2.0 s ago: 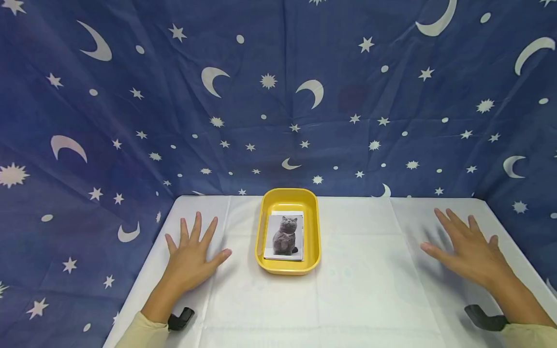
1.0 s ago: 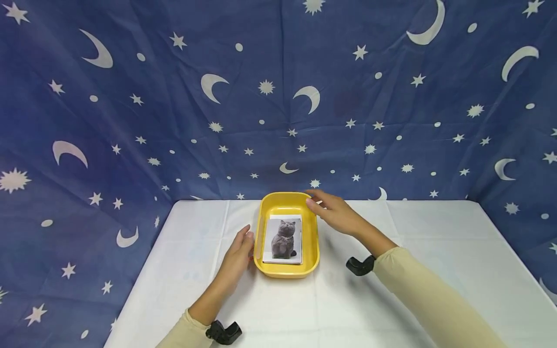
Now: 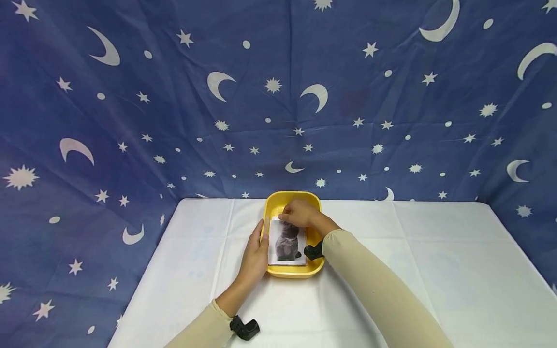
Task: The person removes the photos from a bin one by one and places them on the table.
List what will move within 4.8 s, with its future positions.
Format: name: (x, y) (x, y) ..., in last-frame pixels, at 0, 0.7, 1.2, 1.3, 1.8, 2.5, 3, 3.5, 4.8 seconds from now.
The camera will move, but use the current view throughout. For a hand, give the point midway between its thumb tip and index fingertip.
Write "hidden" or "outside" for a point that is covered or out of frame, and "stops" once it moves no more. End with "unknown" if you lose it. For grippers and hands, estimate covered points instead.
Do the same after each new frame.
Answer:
gray cat photo: (287, 242) (290, 250) (290, 250) (290, 250) (291, 248) (340, 217) (358, 219) (352, 224) (352, 225)
left hand: (263, 226) (263, 226) (263, 226) (263, 226) (262, 227) (262, 227) (261, 216) (263, 214) (268, 207)
right hand: (281, 220) (280, 231) (282, 231) (282, 231) (287, 232) (352, 203) (368, 205) (357, 207) (290, 220)

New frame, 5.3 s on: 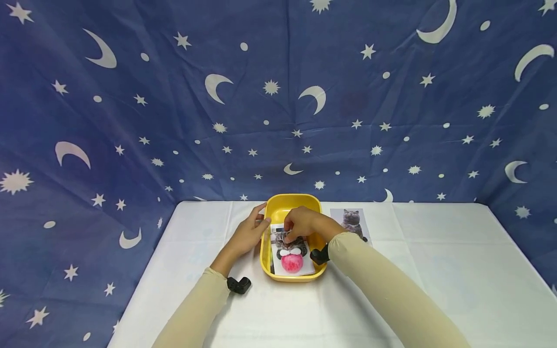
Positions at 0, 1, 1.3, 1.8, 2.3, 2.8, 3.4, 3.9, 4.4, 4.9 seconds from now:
tabby cat with pink ball photo: (292, 251) (293, 252) (293, 252) (293, 253) (293, 252) (293, 252) (292, 252) (301, 242) (351, 252) (360, 273)
right hand: (285, 237) (288, 237) (286, 237) (287, 236) (292, 234) (287, 236) (285, 240) (304, 225) (353, 234) (362, 255)

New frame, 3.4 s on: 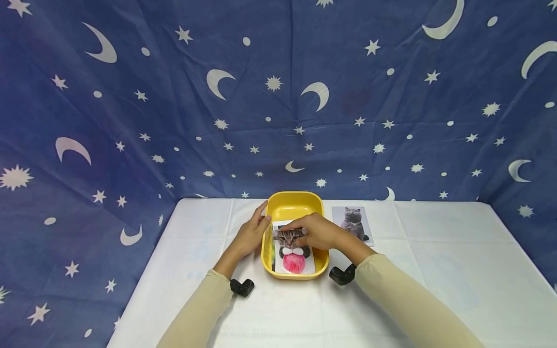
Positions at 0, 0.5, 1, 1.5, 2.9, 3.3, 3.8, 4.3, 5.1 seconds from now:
tabby cat with pink ball photo: (294, 250) (303, 240) (353, 251) (362, 272) stops
right hand: (287, 238) (305, 223) (354, 232) (364, 253) (283, 219) (283, 231) (282, 235) (288, 232) (293, 232)

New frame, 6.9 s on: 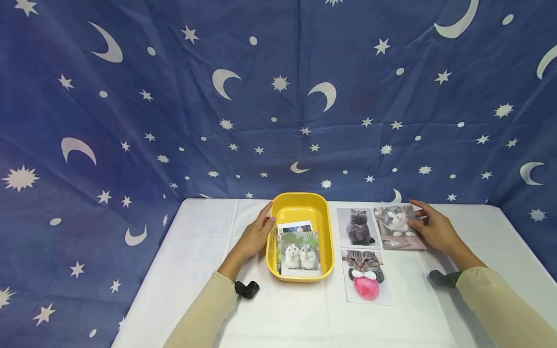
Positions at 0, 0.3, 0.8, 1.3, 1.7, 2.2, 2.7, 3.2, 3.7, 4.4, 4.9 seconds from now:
two white kittens photo: (300, 254) (300, 254) (300, 254) (300, 254) (300, 254) (299, 257) (296, 253) (317, 241) (409, 261) (414, 274) (415, 281)
right hand: (408, 210) (410, 212) (360, 193) (290, 219) (290, 237) (293, 239) (293, 239) (327, 227) (411, 239) (422, 253) (421, 255)

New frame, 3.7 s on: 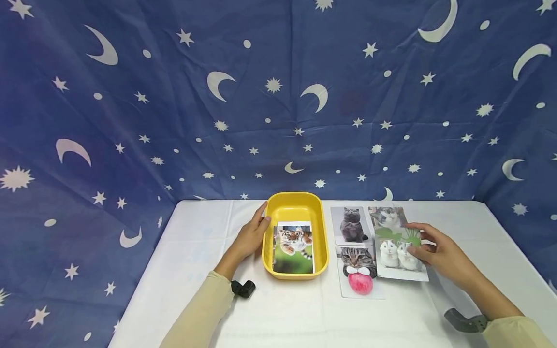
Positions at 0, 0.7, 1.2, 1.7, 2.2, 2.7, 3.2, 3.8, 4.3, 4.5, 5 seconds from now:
two white kittens photo: (400, 254) (405, 267) stops
tiger cub photo: (293, 249) (293, 249) (293, 249) (293, 249) (293, 249) (293, 249) (292, 250) (291, 249) (291, 249) (323, 224) (437, 249)
right hand: (402, 235) (412, 248) (412, 250) (415, 238) (317, 207) (279, 226) (283, 238) (290, 231) (292, 233) (327, 215) (438, 230)

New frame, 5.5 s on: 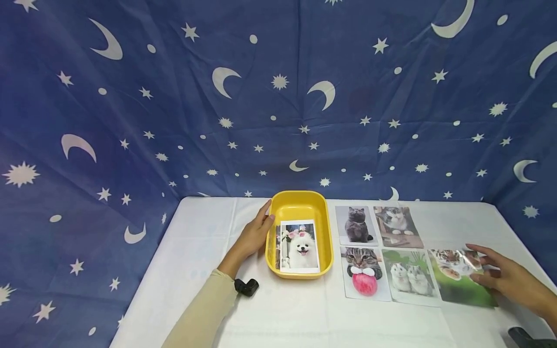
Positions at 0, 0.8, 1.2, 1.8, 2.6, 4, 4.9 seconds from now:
white puppy photo: (299, 246) (299, 246) (299, 246) (297, 248) (295, 246) (405, 213) (447, 224)
right hand: (465, 259) (378, 221) (299, 207) (289, 220) (296, 226) (416, 202) (456, 208)

